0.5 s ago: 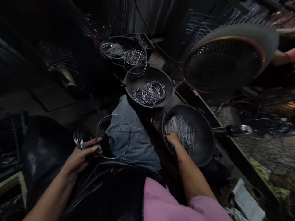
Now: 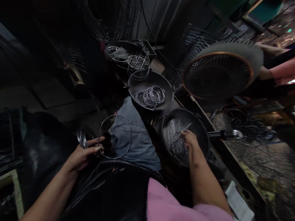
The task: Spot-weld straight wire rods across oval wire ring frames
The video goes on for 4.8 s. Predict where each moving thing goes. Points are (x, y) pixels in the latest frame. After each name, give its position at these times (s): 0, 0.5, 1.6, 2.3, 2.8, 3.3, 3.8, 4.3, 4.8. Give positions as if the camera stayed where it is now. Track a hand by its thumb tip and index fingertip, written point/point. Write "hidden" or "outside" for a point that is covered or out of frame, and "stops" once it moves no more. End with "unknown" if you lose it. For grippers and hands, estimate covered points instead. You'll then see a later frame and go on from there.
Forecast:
bundle of wire rings: (87, 141) (83, 142) (41, 133) (43, 128) (36, 121) (34, 118) (23, 136) (5, 137) (3, 134)
oval wire ring frame: (116, 136) (113, 138) (82, 111) (88, 105) (83, 95) (80, 93) (77, 110) (70, 111) (68, 107)
small bunch of straight wire rods: (184, 131) (178, 126) (71, 113) (72, 112) (64, 104) (59, 101) (74, 109) (68, 114) (68, 109)
left hand: (100, 148)/(102, 138) (99, 148)/(102, 137) (70, 127)/(73, 118) (72, 123)/(76, 113) (66, 114)/(72, 105) (63, 110)/(71, 102) (57, 128)/(63, 120) (46, 129)/(54, 122) (45, 126)/(51, 118)
right hand: (180, 130)/(178, 130) (171, 124)/(182, 119) (89, 139)/(77, 125) (93, 131)/(81, 123) (86, 123)/(74, 116) (82, 120)/(70, 116) (98, 128)/(82, 121) (91, 125)/(78, 123) (91, 120)/(79, 117)

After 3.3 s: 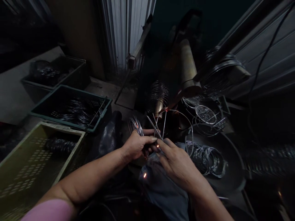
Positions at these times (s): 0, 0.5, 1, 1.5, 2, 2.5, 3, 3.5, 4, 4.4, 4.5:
bundle of wire rings: (138, 129) (124, 134) (120, 129) (120, 127) (121, 126) (120, 130) (119, 138) (124, 130) (126, 122) stops
oval wire ring frame: (175, 134) (160, 140) (155, 137) (155, 133) (156, 131) (155, 131) (157, 128) (154, 147) (158, 134) stops
small bunch of straight wire rods: (155, 127) (158, 137) (152, 138) (152, 133) (153, 130) (157, 131) (124, 128) (169, 131) (173, 116) stops
left hand: (158, 139)/(161, 132) (142, 144)/(144, 137) (138, 141)/(140, 135) (138, 138)/(140, 132) (138, 135)/(141, 130) (135, 133)/(139, 129) (130, 139)/(136, 139) (142, 143)/(144, 135) (145, 130)/(146, 124) stops
right hand: (161, 153)/(153, 141) (165, 167)/(159, 152) (162, 159)/(154, 150) (163, 154)/(156, 145) (164, 152)/(157, 142) (169, 158)/(161, 146) (136, 137)/(138, 138) (165, 140)/(165, 141) (167, 122)/(168, 124) (167, 120)/(167, 121) (168, 120)/(168, 121)

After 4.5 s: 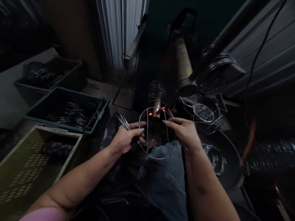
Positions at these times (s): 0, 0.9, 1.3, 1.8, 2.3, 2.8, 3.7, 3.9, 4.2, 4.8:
bundle of wire rings: (123, 123) (139, 113) (136, 120) (123, 148) (120, 153) (126, 146) (128, 141) (130, 140) (136, 133) (139, 127)
oval wire ring frame: (158, 133) (166, 136) (163, 129) hidden hidden hidden hidden hidden hidden hidden
oval wire ring frame: hidden hidden hidden hidden (132, 156) (153, 152) (157, 148) (161, 148) (168, 142) (171, 136)
small bunch of straight wire rods: (170, 114) (182, 124) (180, 116) (143, 140) (149, 140) (177, 143) (141, 139) (143, 140) (150, 135) (152, 129)
left hand: (143, 130)/(144, 123) (162, 127)/(159, 121) (150, 130)/(149, 122) (127, 163)/(138, 147) (130, 163)/(137, 149) (139, 159)/(140, 147) (143, 152)/(146, 144) (146, 152)/(150, 145) (152, 146)/(156, 141) (155, 140)/(158, 134)
right hand: (165, 120)/(166, 121) (182, 130)/(182, 129) (179, 122)/(180, 122) (141, 151)/(142, 153) (144, 154)/(142, 152) (174, 163)/(172, 154) (142, 169)/(140, 154) (145, 167)/(143, 153) (151, 161)/(149, 148) (157, 155)/(152, 143)

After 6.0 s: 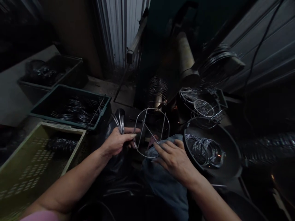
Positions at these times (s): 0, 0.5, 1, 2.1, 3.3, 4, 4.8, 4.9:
bundle of wire rings: (120, 123) (123, 118) (124, 117) (120, 138) (128, 110) (134, 108) (144, 102) (144, 106)
oval wire ring frame: (152, 133) (154, 127) (156, 123) (158, 144) (160, 125) (160, 131) (170, 127) (169, 128)
small bunch of straight wire rods: (150, 133) (151, 127) (154, 123) (135, 119) (171, 107) (174, 119) (184, 115) (184, 117)
left hand: (137, 134)/(140, 130) (139, 128)/(141, 125) (140, 125)/(143, 122) (119, 126)/(135, 130) (145, 116)/(147, 112) (155, 117)/(153, 112) (165, 114)/(163, 110) (161, 115)/(159, 112)
right hand: (156, 157)/(154, 145) (158, 150)/(154, 138) (162, 143)/(158, 135) (149, 132)/(147, 131) (166, 112)/(168, 114) (176, 123)/(174, 125) (186, 122)/(185, 123) (185, 121)/(184, 121)

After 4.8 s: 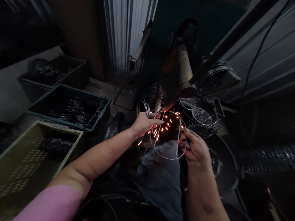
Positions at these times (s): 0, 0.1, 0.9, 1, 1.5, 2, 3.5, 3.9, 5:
bundle of wire rings: (144, 109) (143, 112) (120, 147) (115, 147) (129, 155) (129, 145) (137, 128) (140, 124) (142, 137)
oval wire ring frame: hidden hidden hidden (133, 153) (156, 155) (154, 150) (167, 139) (171, 134) (165, 139)
small bunch of straight wire rods: (182, 124) (182, 125) (141, 137) (149, 137) (171, 151) (171, 165) (151, 132) (154, 127) hidden
left hand: (164, 122)/(162, 118) (159, 122)/(158, 119) (127, 152)/(134, 141) (126, 153)/(132, 138) (140, 162)/(144, 149) (140, 158)/(142, 144) (152, 143)/(154, 132) (155, 137)/(157, 127) (152, 141)/(154, 133)
right hand: (184, 130)/(183, 131) (183, 129)/(182, 129) (139, 148)/(137, 149) (146, 148)/(144, 148) (170, 156)/(169, 153) (169, 168)/(173, 157) (155, 157)/(151, 145) (158, 152)/(153, 139) (223, 203)/(223, 204)

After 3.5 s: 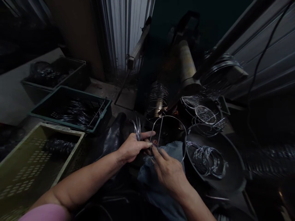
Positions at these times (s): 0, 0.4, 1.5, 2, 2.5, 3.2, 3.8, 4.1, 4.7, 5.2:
bundle of wire rings: (137, 130) (140, 125) (142, 138) (142, 144) (131, 146) (119, 139) (118, 131) (120, 127) (120, 124) (121, 124)
oval wire ring frame: (169, 140) (172, 135) (166, 140) (165, 144) (157, 144) (149, 144) (152, 142) (153, 138) (154, 132) (155, 131)
small bunch of straight wire rods: (152, 133) (155, 128) hidden hidden hidden hidden hidden hidden hidden hidden
small bunch of straight wire rods: hidden hidden hidden outside outside (183, 163) (149, 141) (148, 137) (149, 131) (153, 130)
left hand: (152, 145)/(155, 133) (155, 139)/(158, 128) (153, 142)/(155, 134) (151, 146)/(155, 139) (144, 149)/(146, 138) (134, 147)/(137, 137) (134, 145)/(137, 135) (135, 140)/(138, 130) (135, 134)/(139, 125) (137, 132)/(141, 124)
right hand: (156, 159)/(152, 146) (159, 153)/(154, 140) (230, 206)/(230, 207) (233, 220)/(229, 219) outside (181, 174)/(181, 160) (158, 165)/(154, 155) (158, 161)/(153, 151) (159, 154)/(154, 143) (162, 153)/(157, 142)

